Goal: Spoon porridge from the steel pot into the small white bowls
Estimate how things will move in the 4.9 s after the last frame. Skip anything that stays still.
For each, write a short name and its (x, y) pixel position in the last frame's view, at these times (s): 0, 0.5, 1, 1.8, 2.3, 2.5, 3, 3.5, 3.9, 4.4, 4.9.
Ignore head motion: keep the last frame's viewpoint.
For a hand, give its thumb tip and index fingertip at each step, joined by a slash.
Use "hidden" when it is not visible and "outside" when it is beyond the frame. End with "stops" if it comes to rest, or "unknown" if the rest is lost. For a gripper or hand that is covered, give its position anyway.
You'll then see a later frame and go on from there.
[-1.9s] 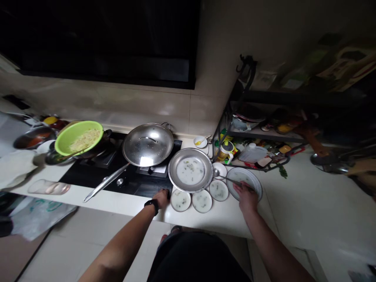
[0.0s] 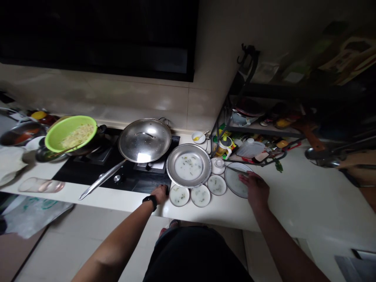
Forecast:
long-handled steel spoon: (233, 170) (209, 175) (225, 173) (208, 171) (229, 189) (232, 193) (239, 196) (235, 185) (209, 173) (230, 191) (236, 194)
right hand: (248, 172)/(247, 173) (216, 188)/(210, 184) (233, 174)/(231, 174) (218, 178)/(214, 176) (240, 198)/(235, 196) (242, 198)/(238, 197) (256, 200)/(254, 201) (251, 187)/(250, 188) (215, 179)/(211, 178) (238, 203)/(232, 199) (251, 196)/(248, 197)

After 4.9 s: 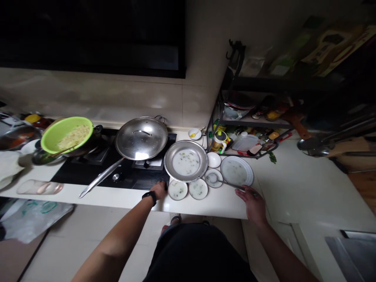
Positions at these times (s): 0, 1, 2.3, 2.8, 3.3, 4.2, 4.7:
long-handled steel spoon: (231, 185) (199, 167) (233, 186) (235, 180) (204, 165) (226, 181) (232, 183)
right hand: (245, 185)/(243, 187) (205, 176)/(200, 175) (246, 187)/(245, 188) (251, 182)/(250, 184) (214, 164)/(211, 165) (234, 192)/(228, 189) (246, 183)/(244, 184)

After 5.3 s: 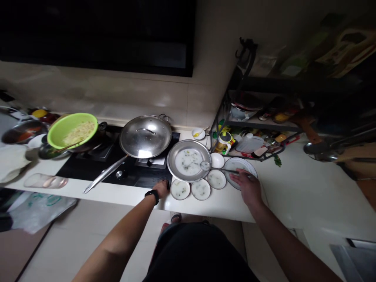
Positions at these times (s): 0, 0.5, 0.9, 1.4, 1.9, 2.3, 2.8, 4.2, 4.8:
long-handled steel spoon: (226, 170) (200, 170) (232, 177) (234, 187) (234, 178) (206, 164) (224, 176) (215, 168) (224, 178)
right hand: (238, 169)/(237, 171) (209, 181)/(200, 178) (245, 187)/(238, 184) (246, 188)/(242, 188) (249, 178)/(248, 180) (214, 167)/(210, 166) (233, 190)/(225, 184) (226, 165)/(225, 167) (234, 192)/(226, 186)

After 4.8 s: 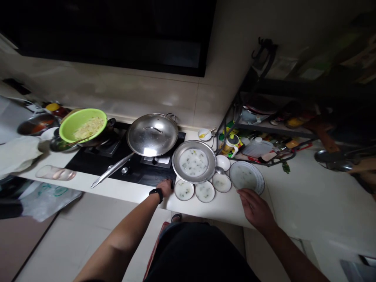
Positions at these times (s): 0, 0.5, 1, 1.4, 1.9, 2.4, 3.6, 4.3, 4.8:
long-handled steel spoon: (231, 182) (240, 189) (242, 182) (212, 169) (227, 176) (237, 190) (207, 166) (236, 188) (243, 191)
right hand: (241, 197)/(233, 191) (253, 192)/(249, 192) (258, 183)/(256, 185) (219, 173)/(215, 172) (238, 189)/(231, 184) (249, 193)/(246, 193) (214, 177)/(208, 175) (246, 195)/(242, 194) (259, 196)/(259, 197)

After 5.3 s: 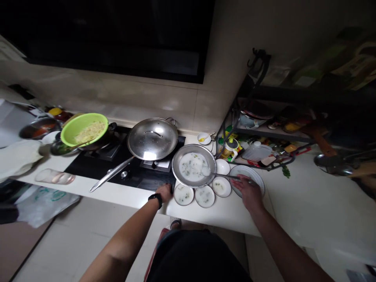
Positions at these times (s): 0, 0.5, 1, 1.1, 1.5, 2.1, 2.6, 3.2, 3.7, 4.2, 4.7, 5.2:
long-handled steel spoon: (226, 175) (211, 175) (234, 191) (234, 193) (241, 195) (215, 169) (230, 184) (237, 194) (237, 184) (202, 174) (233, 190) (239, 192)
right hand: (239, 174)/(239, 176) (220, 190)/(212, 186) (243, 203)/(238, 201) (244, 201)/(240, 199) (257, 199)/(256, 200) (225, 171)/(222, 171) (238, 197)/(230, 191) (249, 196)/(246, 196) (252, 185)/(252, 186) (211, 187)/(203, 184) (242, 202)/(236, 198) (255, 195)/(254, 196)

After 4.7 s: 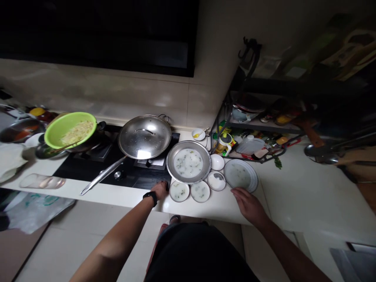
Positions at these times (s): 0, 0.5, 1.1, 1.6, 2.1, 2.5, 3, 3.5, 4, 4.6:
long-handled steel spoon: (227, 184) (233, 186) (198, 171) (227, 184) (235, 187) (209, 168) (225, 181) (230, 190) (212, 169) (215, 197)
right hand: (236, 195)/(230, 192) (248, 188)/(247, 189) (207, 184)/(199, 181) (235, 199)/(229, 195) (250, 189)/(248, 190) (217, 174)/(213, 173) (233, 196)/(226, 190) (242, 193)/(239, 193) (221, 176)/(217, 173) (227, 209)/(217, 204)

